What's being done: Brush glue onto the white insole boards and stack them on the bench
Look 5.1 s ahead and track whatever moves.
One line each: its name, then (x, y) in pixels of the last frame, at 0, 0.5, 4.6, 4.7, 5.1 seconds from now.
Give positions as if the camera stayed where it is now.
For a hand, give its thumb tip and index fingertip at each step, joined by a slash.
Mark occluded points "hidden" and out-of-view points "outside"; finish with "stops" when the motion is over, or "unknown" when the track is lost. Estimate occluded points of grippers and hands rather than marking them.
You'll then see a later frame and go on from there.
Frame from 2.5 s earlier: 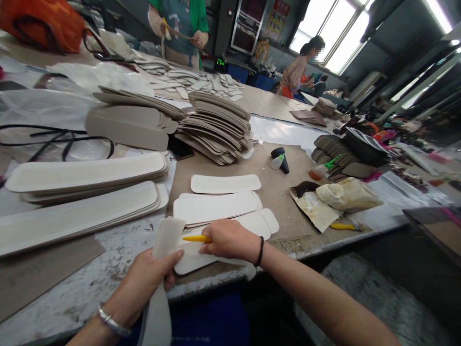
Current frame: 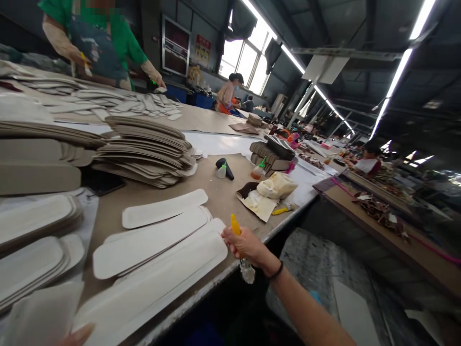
yellow-handled glue brush: (241, 248) (230, 250) hidden (287, 189) (173, 260)
bundle of thin off-white strips: hidden (45, 343) hidden (88, 315) outside
white insole board: (155, 285) (160, 279) (165, 205) stops
thin off-white strip: (155, 285) (162, 279) (165, 205) stops
right hand: (221, 229)/(225, 241) (214, 240)/(221, 241) unknown

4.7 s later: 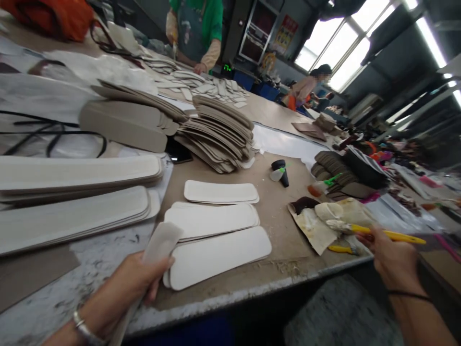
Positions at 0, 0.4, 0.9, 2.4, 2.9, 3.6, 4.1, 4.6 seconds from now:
yellow-handled glue brush: (375, 232) (224, 259) (213, 261) (261, 274) (213, 288) (282, 272) (215, 272) (219, 271)
bundle of thin off-white strips: (150, 269) (124, 309) (123, 300) (148, 265) (137, 283) (135, 283) (108, 328) (125, 326)
left hand: (175, 256)/(151, 288) (172, 265)/(152, 287) (169, 265)/(151, 286) (174, 263)/(146, 299) (172, 261)/(151, 293) (172, 260)/(150, 287) (157, 286)/(163, 299) (173, 296)/(170, 299)
right hand: (363, 217)/(369, 229) (227, 250)/(225, 253) (214, 251)/(214, 255) (256, 270)/(247, 260) (215, 289)/(207, 283) (279, 268)/(274, 260) (199, 267)/(193, 280) (192, 254)/(201, 261)

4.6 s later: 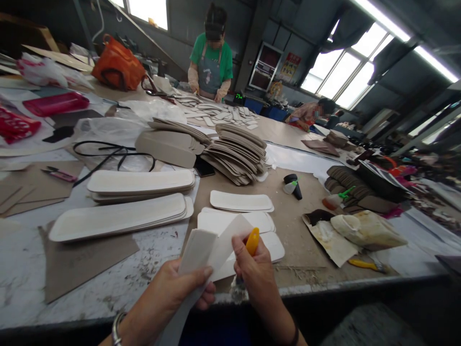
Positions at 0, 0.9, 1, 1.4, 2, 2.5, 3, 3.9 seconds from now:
yellow-handled glue brush: (249, 254) (230, 247) (222, 248) (215, 251) (285, 246) (275, 241) (287, 245) (301, 277)
bundle of thin off-white strips: (187, 284) (177, 278) (179, 276) (183, 272) (187, 270) (188, 263) (185, 268) (175, 275)
white insole board: (243, 255) (243, 255) (243, 255) (243, 255) (243, 255) (243, 255) (243, 255) (236, 265)
thin off-white strip: (222, 252) (246, 271) (247, 273) (248, 274) (237, 260) (233, 263) (235, 262) (233, 266)
left hand: (219, 265)/(212, 275) (207, 256)/(189, 283) (208, 254)/(190, 282) (210, 254)/(192, 277) (210, 260)/(190, 285) (204, 265)/(190, 291) (202, 265)/(190, 285) (195, 263)/(178, 294)
right hand: (230, 237)/(233, 249) (220, 259)/(225, 265) (217, 259)/(221, 262) (212, 258)/(217, 258) (279, 247)/(280, 252) (271, 243)/(275, 245) (282, 243)/(282, 249) (277, 251)/(286, 263)

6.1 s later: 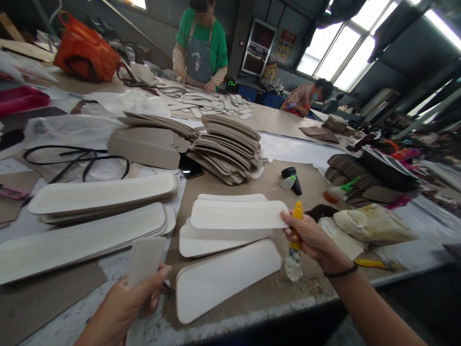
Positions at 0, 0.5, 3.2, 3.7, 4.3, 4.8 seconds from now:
yellow-handled glue brush: (295, 240) (282, 218) (207, 281) (207, 290) (236, 304) (263, 285)
bundle of thin off-white strips: (143, 281) (149, 280) (163, 307) (171, 316) (183, 327) outside
white insole board: (240, 214) (235, 203) (234, 207) stops
thin off-white strip: (240, 214) (235, 203) (234, 207) stops
thin off-white strip: hidden hidden hidden hidden (217, 294) (251, 312)
left hand: (171, 264)/(167, 273) (177, 268)/(168, 280) (189, 310)/(164, 336) unknown
right hand: (277, 211)/(286, 218) (263, 198)/(272, 202) (178, 293)/(188, 302) (180, 299)/(194, 320) (218, 278)/(214, 287) (242, 288)/(255, 305)

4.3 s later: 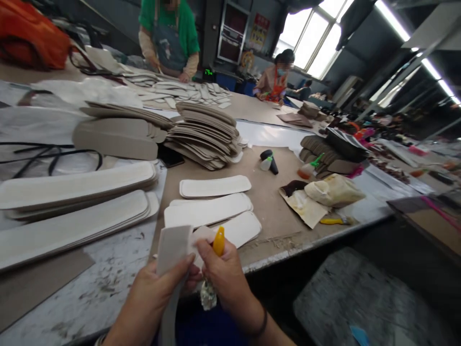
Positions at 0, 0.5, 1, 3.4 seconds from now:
yellow-handled glue brush: (216, 254) (238, 237) (189, 248) (262, 227)
bundle of thin off-white strips: (171, 277) (137, 311) (145, 298) (155, 274)
thin off-white strip: (200, 250) (238, 257) (226, 263) (213, 252)
left hand: (200, 254)/(194, 263) (168, 273)/(161, 292) (173, 264)/(163, 286) (178, 265)/(166, 278)
right hand: (198, 235)/(198, 246) (220, 242)/(232, 253) (186, 257)/(195, 257) (262, 225)/(259, 229)

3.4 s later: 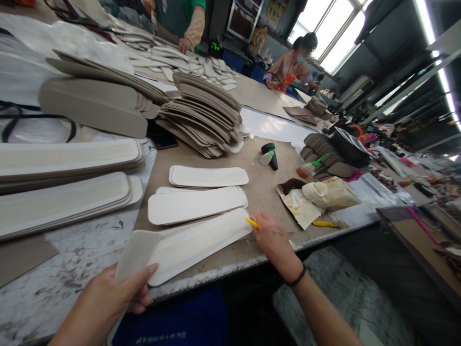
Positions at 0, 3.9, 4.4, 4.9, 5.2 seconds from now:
yellow-handled glue brush: (255, 225) (342, 184) (335, 185) (362, 204) (243, 227)
bundle of thin off-white strips: (132, 271) hidden hidden hidden (100, 299)
thin off-white strip: (200, 245) (208, 176) stops
right hand: (255, 223)/(251, 226) (342, 173)/(339, 181) (331, 182)/(332, 183) (354, 190)/(358, 202) (251, 215)/(251, 218)

